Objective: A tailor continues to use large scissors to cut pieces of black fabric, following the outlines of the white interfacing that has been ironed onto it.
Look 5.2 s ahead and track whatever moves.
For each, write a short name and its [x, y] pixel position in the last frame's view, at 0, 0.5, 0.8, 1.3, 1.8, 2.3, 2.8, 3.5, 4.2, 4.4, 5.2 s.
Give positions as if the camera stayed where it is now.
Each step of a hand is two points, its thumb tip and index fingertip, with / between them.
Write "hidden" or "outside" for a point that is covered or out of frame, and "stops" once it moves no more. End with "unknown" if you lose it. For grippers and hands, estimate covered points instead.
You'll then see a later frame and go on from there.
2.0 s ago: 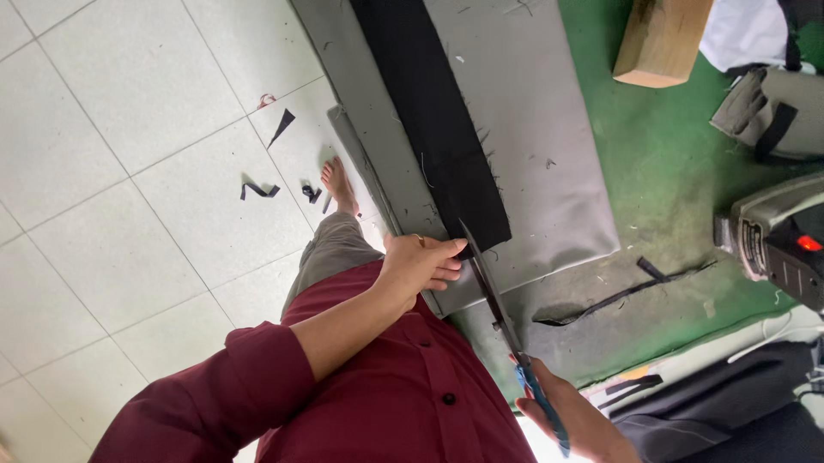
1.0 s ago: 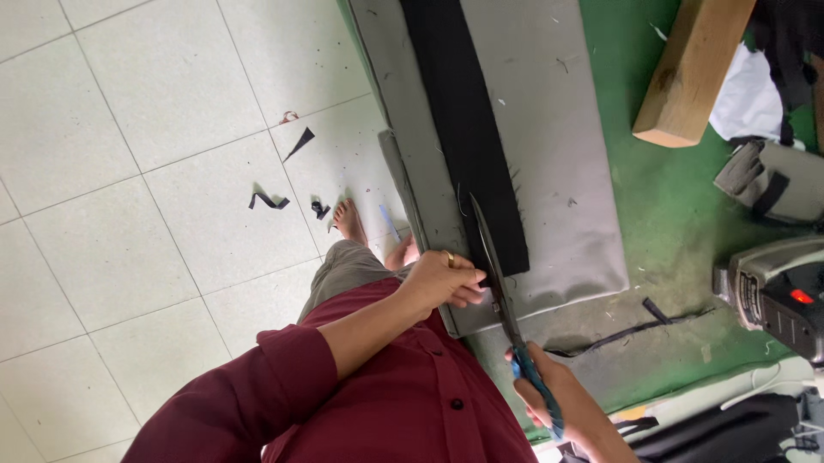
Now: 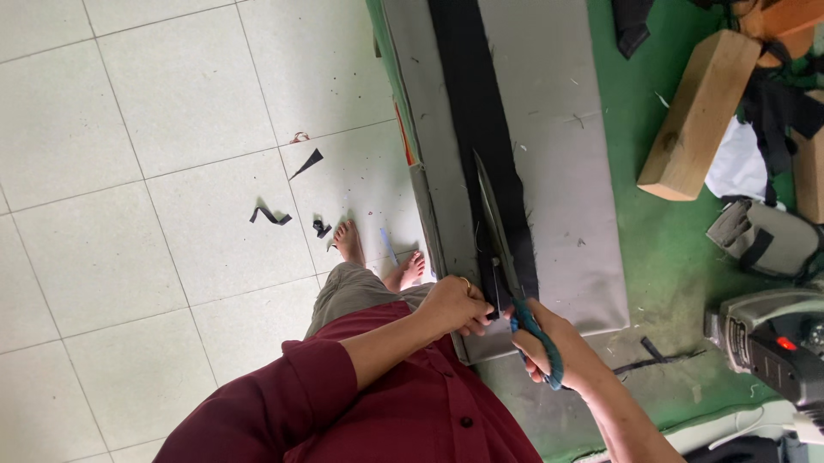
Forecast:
large scissors with blue handles: [510, 270] [500, 230] [491, 195] [489, 179] [493, 164] [482, 124] [467, 76] [415, 238] outside outside [385, 162]
wide black fabric strip: [483, 141] [479, 125] [478, 125] [469, 60] [462, 71] [459, 47] [456, 61] [482, 34] [489, 68] [488, 68] [481, 138]
looped black fabric offcut: hidden hidden hidden [479, 247] [475, 228] [473, 182] [471, 174] outside outside outside outside
left hand: [495, 315]/[490, 321] [493, 314]/[489, 315] [493, 314]/[488, 316] [446, 70]/[445, 83] [447, 89]/[451, 112] [451, 74]/[443, 83] [453, 82]/[436, 90] outside outside outside [421, 21]/outside
right hand: [519, 341]/[501, 331] [501, 305]/[501, 303] [492, 270]/[488, 262] [488, 242]/[475, 228] [492, 209]/[479, 205] [480, 178]/[481, 180] [469, 121]/[464, 125] [362, 263]/[377, 258] outside outside [313, 132]/[285, 131]

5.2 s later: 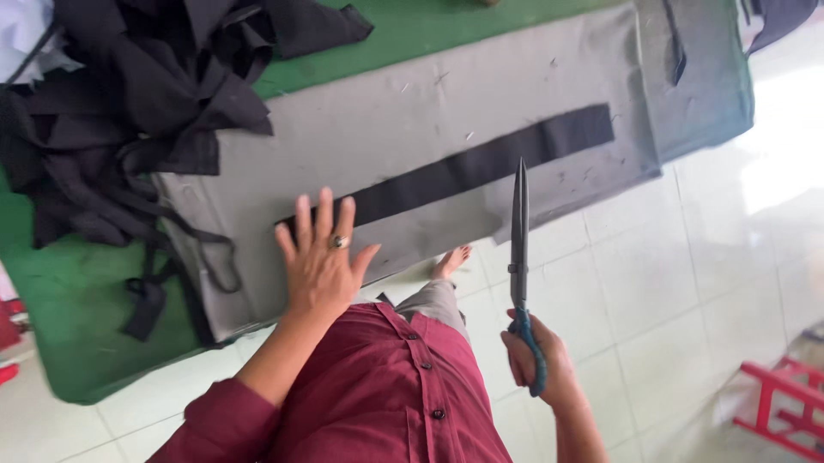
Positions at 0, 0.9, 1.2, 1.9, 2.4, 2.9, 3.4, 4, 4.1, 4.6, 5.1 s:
large scissors with blue handles: [519, 273] [661, 230] [688, 191] [691, 96] [667, 91] [657, 92] [653, 93] [658, 91] [664, 89] [647, 97] [618, 104]
wide black fabric strip: [453, 174] [453, 174] [453, 174] [482, 153] [479, 157] [482, 157] [482, 155] [486, 155] [489, 150] [474, 154] [487, 158]
left hand: [378, 252]/[349, 207] [363, 242]/[322, 202] [375, 225]/[314, 206] [629, 136]/[623, 136] [609, 124]/[607, 127] [614, 124]/[611, 127] [613, 123]/[610, 128] [611, 124]/[610, 128] [611, 127]/[608, 126] [603, 133]/[601, 127] [623, 126]/[624, 130]
right hand: [507, 340]/[517, 365] [680, 285]/[665, 280] [722, 239]/[705, 234] [775, 93]/[744, 97] [744, 85]/[709, 91] [733, 86]/[696, 90] [727, 91]/[689, 91] [739, 78]/[711, 86] [745, 80]/[731, 84] [723, 85]/[700, 97] [696, 95]/[666, 106]

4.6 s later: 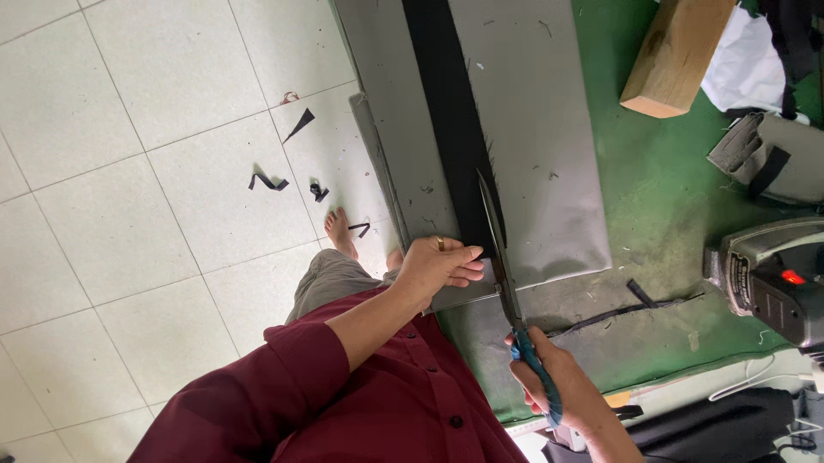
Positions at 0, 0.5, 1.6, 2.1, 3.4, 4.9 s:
large scissors with blue handles: [509, 298] [502, 259] [493, 216] [489, 210] [481, 191] [476, 162]
wide black fabric strip: [455, 116] [449, 106] [435, 56] stops
left hand: [471, 253]/[478, 261] [477, 257]/[473, 266] [447, 141]/[419, 37] [448, 142]/[418, 37] [448, 132]/[419, 18] [418, 35]/outside
right hand: [517, 369]/[506, 355] [508, 336]/[498, 316] [488, 286]/[489, 278] [490, 276]/[485, 268] [484, 265]/[488, 255] [471, 232]/[475, 217]

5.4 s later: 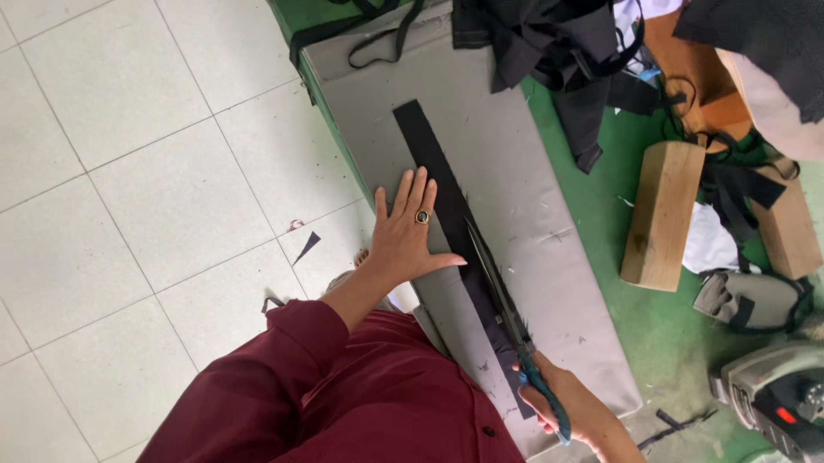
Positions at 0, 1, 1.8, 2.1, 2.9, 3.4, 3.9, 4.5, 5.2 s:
large scissors with blue handles: [511, 324] [493, 278] [476, 239] [473, 231] [526, 224] [580, 275] [583, 281] stops
wide black fabric strip: [470, 257] [470, 257] [470, 257] [470, 257] [472, 261] [487, 276] [430, 230] [458, 300] [469, 212]
left hand: [466, 268]/[434, 186] [463, 266]/[430, 183] [428, 172]/[407, 122] [428, 172]/[407, 123] [419, 154]/[405, 129] [461, 167]/[460, 134] [343, 77]/[339, 61] [413, 184]/[437, 150] [501, 93]/[478, 82]
right hand: [522, 392]/[512, 374] [528, 358]/[504, 340] [490, 303]/[484, 290] [498, 299]/[477, 287] [515, 279]/[535, 266] [585, 357]/[609, 327] [524, 418]/[523, 423] [536, 439]/[527, 452] [475, 377]/[479, 386]

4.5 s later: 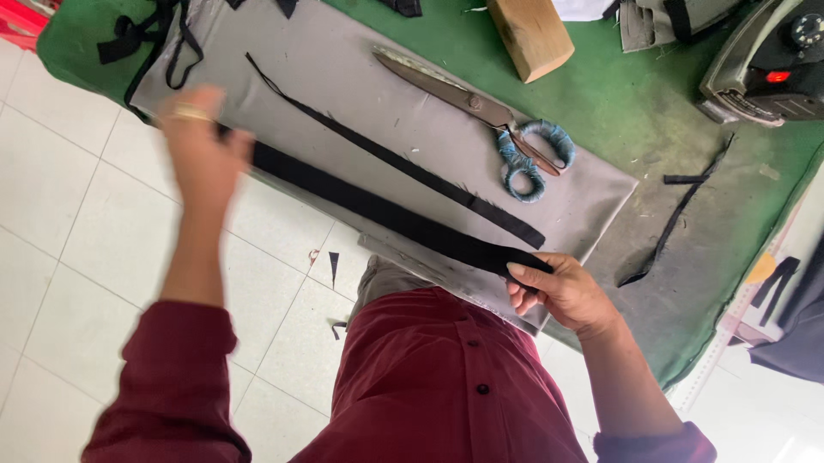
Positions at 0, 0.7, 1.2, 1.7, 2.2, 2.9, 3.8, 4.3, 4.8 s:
large scissors with blue handles: [487, 111] [487, 111] [487, 111] [487, 111] [485, 123] [457, 239] [412, 221] [389, 213] [375, 202]
wide black fabric strip: [380, 210] [298, 127] [368, 189] stops
left hand: [247, 141]/[223, 98] outside/[127, 8] [225, 117]/[217, 112] [356, 200]/[350, 200] [411, 215]/[389, 213] [395, 213]/[391, 213] [394, 214]/[390, 215] [391, 220]/[390, 218] [395, 228]/[392, 227]
right hand: [510, 275]/[512, 291] [380, 252]/[396, 259] [480, 272]/[494, 289] [554, 190]/[558, 145] [536, 191]/[534, 156] [513, 289]/[500, 275] [472, 268]/[467, 261] [456, 260]/[449, 252] [430, 251]/[438, 241]

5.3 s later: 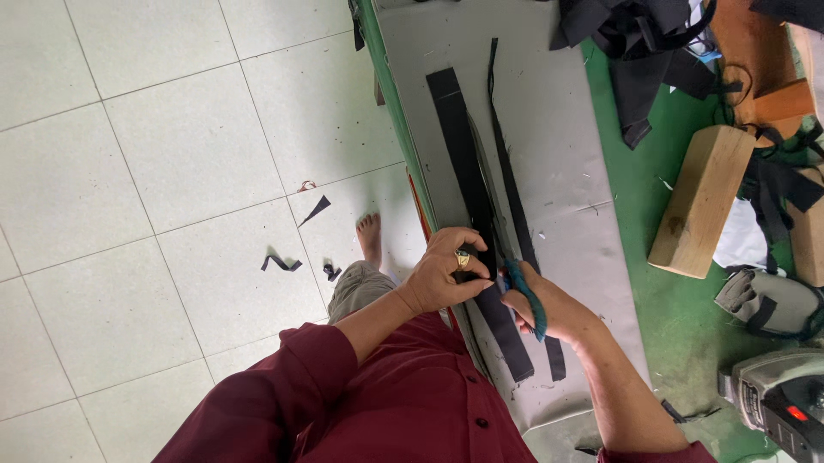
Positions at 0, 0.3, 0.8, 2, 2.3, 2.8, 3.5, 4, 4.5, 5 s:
large scissors with blue handles: [500, 228] [497, 222] [494, 201] [604, 227] [599, 237] [606, 240] stops
wide black fabric strip: [480, 219] [479, 219] [478, 221] [480, 234] [481, 233] [452, 216] [467, 220] [488, 204] [489, 206] [476, 238]
long thin black fabric offcut: [516, 208] [516, 208] [516, 208] [516, 208] [516, 208] [499, 150] [599, 294] hidden hidden hidden
short thin black fabric offcut: hidden hidden hidden [481, 120] [481, 120] [490, 104] [604, 232] hidden hidden hidden
left hand: [493, 288]/[489, 284] [492, 289]/[491, 284] [493, 293]/[490, 290] [453, 108]/[430, 76] [458, 100]/[448, 85] [419, 175]/[416, 159] [457, 94]/[453, 76] [573, 118]/[583, 108] [472, 11]/[457, 2] [451, 76]/[429, 60]
right hand: [504, 301]/[504, 300] [503, 295]/[503, 295] [496, 269]/[503, 269] [578, 288]/[622, 273] [599, 305]/[596, 289] [487, 171]/[514, 155] [635, 260]/[620, 262] [501, 232]/[502, 190] [570, 381]/[568, 393] [569, 416]/[565, 407]

